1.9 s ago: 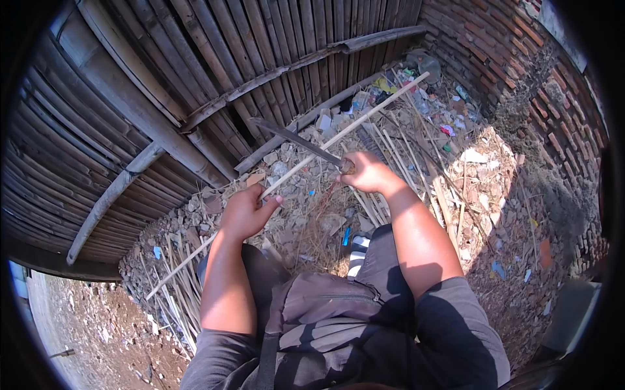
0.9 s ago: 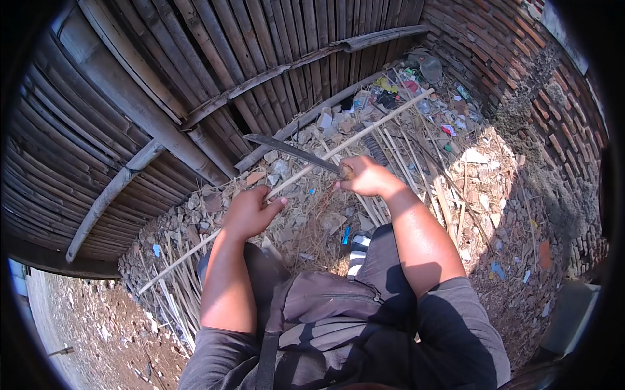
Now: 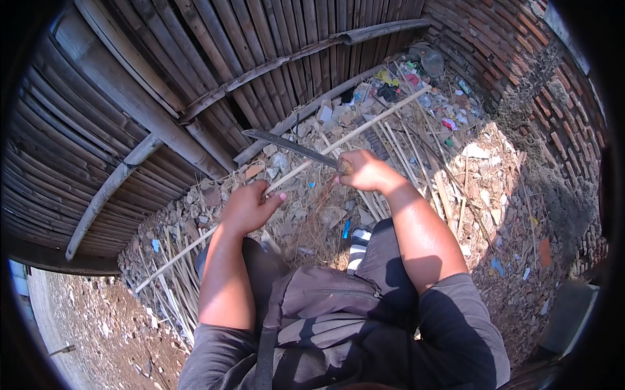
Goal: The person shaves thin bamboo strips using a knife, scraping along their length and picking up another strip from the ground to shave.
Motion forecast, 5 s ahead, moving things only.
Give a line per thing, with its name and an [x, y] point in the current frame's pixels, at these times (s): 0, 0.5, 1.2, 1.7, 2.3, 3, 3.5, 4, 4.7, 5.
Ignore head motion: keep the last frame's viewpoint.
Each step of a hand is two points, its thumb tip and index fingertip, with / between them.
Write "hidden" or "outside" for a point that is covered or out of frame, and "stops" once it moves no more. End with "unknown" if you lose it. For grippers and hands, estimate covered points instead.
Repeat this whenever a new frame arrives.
long thin bamboo strip: [285, 178] [284, 180] [283, 183] [286, 181] [283, 175] [287, 171] [288, 161] [294, 151] [294, 162] [291, 160]
long knife with wooden handle: [298, 148] [298, 150] [298, 153] [298, 151] [299, 147] [285, 159] [285, 144] [294, 134] [287, 150] [330, 107]
right hand: [338, 182]/[338, 161] [337, 182]/[339, 159] [338, 185]/[336, 164] [336, 183]/[332, 160] [341, 178]/[344, 158] [331, 183]/[335, 165] [329, 177]/[333, 158] [336, 173]/[339, 155] [336, 178]/[336, 159] [351, 157]/[357, 142]

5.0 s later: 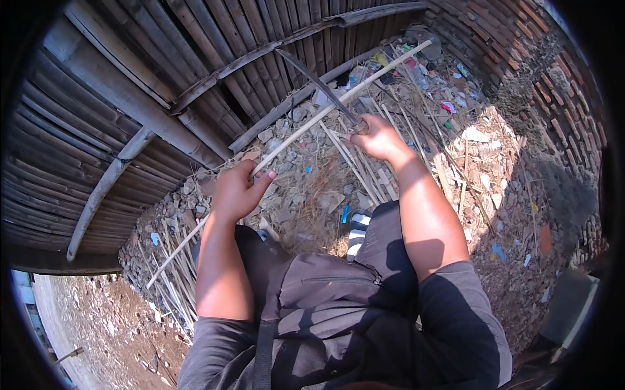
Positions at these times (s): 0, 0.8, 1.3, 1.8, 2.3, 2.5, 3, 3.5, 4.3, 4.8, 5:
long thin bamboo strip: [285, 144] [284, 149] [288, 158] [284, 162] [283, 164] [283, 163] [283, 166] [286, 164] [286, 147] [285, 143] [289, 147]
long knife with wooden handle: [324, 89] [314, 100] [292, 130] [288, 137] [289, 137] [290, 135] [290, 138] [292, 136] [307, 109] [319, 100] [282, 138]
left hand: [272, 176]/[256, 176] [276, 177]/[257, 181] [281, 181]/[259, 184] [281, 181]/[261, 184] [282, 182]/[262, 185] [283, 182]/[262, 184] [283, 183]/[262, 185] [284, 183]/[263, 185] [281, 173]/[261, 179] stops
right hand: [347, 140]/[354, 124] [345, 146]/[352, 129] [336, 161]/[339, 136] [332, 165]/[332, 144] [332, 166]/[334, 144] [333, 167]/[334, 142] [334, 168]/[335, 146] [336, 167]/[341, 147] [344, 151]/[348, 129] [350, 147]/[355, 124] [333, 166]/[335, 145]

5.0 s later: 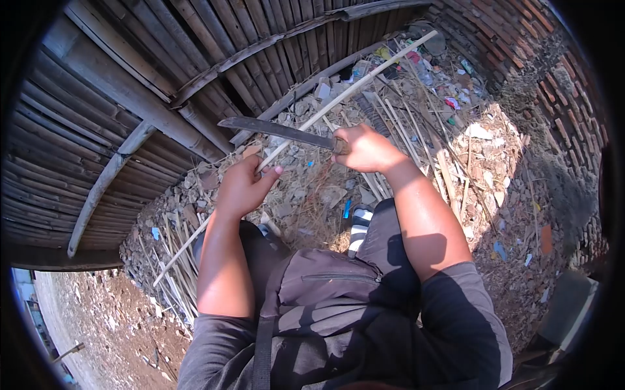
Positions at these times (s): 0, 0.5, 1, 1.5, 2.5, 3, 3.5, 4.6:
long thin bamboo strip: [290, 140] [287, 133] [288, 130] [286, 133] [283, 147] [281, 151] [285, 167] [288, 142]
long knife with wooden handle: [283, 132] [317, 92] [292, 118] [302, 104] [297, 124] [298, 127] [289, 141] [293, 110]
left hand: [280, 170]/[261, 174] [276, 167]/[258, 174] [276, 167]/[258, 173] [276, 168]/[258, 174] [280, 174]/[260, 177] [281, 175]/[260, 178] [290, 183]/[269, 181] [285, 169]/[266, 174]
right hand: [335, 160]/[338, 139] [348, 139]/[356, 118] [341, 150]/[344, 130] [340, 147]/[345, 127] [339, 158]/[343, 139] [339, 160]/[342, 140] [335, 168]/[333, 148] [336, 148]/[342, 129]

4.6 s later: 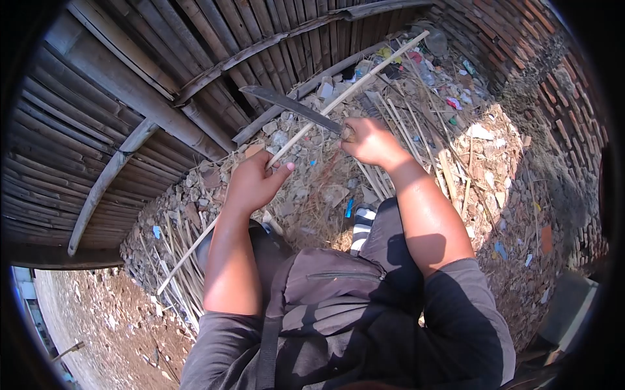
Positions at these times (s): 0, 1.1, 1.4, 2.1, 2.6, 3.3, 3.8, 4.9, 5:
long knife with wooden handle: [298, 108] [331, 79] [281, 139] [282, 133] [315, 93] [329, 81] [299, 112] [309, 106] [309, 107]
left hand: [290, 167]/[271, 173] [279, 164]/[262, 165] [280, 164]/[263, 165] [282, 165]/[265, 166] stops
right hand: [340, 147]/[346, 128] [357, 130]/[365, 112] [334, 158]/[333, 139] [334, 154]/[333, 135] [348, 139]/[351, 123] [355, 132]/[363, 114] [343, 147]/[346, 126] [345, 147]/[351, 125] [345, 147]/[352, 125]

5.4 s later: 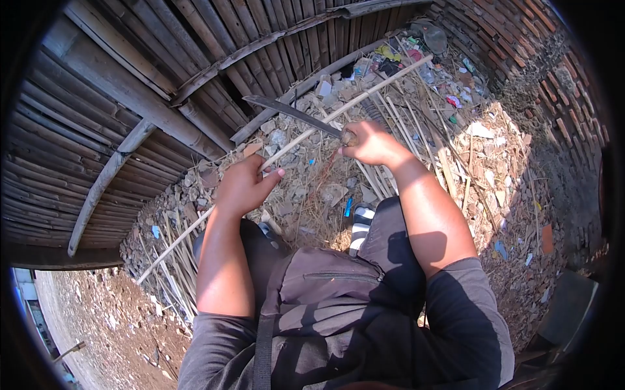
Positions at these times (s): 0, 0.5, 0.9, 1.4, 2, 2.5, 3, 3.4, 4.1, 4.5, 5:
long thin bamboo strip: [284, 150] [286, 148] [291, 137] [291, 130] [283, 130] [292, 131] [293, 126] [288, 127] [299, 124] [288, 126] [285, 129]
long knife with wooden handle: [301, 116] [329, 93] [296, 113] [283, 127] [284, 118] [278, 134] [298, 106] [349, 65] [317, 88] [346, 68] [303, 98]
left hand: [283, 173]/[262, 174] [281, 173]/[260, 175] [277, 170]/[260, 172] [277, 166]/[259, 170] [276, 165]/[257, 170] [281, 166]/[262, 170] [281, 163]/[262, 167] [275, 165]/[257, 169] [284, 162]/[266, 164] [271, 163]/[254, 167] [274, 163]/[251, 168]
right hand: [341, 153]/[345, 132] [356, 135]/[364, 112] [344, 148]/[350, 130] [338, 153]/[340, 133] [338, 146]/[343, 129] [336, 156]/[336, 136] [345, 143]/[347, 127] [361, 121]/[368, 108] [356, 136]/[357, 119] [360, 120]/[369, 105] [343, 141]/[349, 120]

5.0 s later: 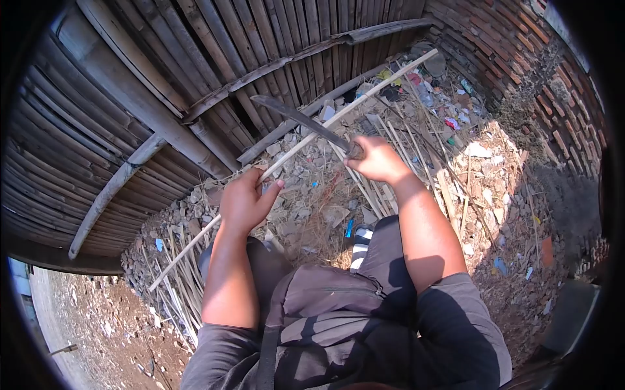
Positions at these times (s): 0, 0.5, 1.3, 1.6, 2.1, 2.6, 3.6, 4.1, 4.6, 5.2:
long thin bamboo strip: [292, 152] [293, 158] [295, 151] [302, 151] [301, 151] [297, 150] [299, 159] [296, 158] [299, 160] [291, 167]
long knife with wooden handle: [309, 123] [295, 142] [326, 106] [322, 112] [353, 94] [340, 94] [303, 134] [365, 94] [316, 129] [321, 127]
left hand: [282, 183]/[260, 187] [283, 186]/[264, 186] [279, 185]/[263, 183] [287, 186]/[270, 185] [289, 193]/[269, 197] [286, 192]/[266, 195] [289, 192]/[268, 195] [283, 190]/[263, 193] stops
right hand: [345, 164]/[351, 145] [341, 171]/[347, 153] [353, 151]/[360, 137] [352, 158]/[357, 147] [361, 146]/[371, 132] [357, 144]/[367, 128] [345, 172]/[348, 156] [370, 141]/[381, 132] [355, 167]/[359, 149] [355, 167]/[363, 146]

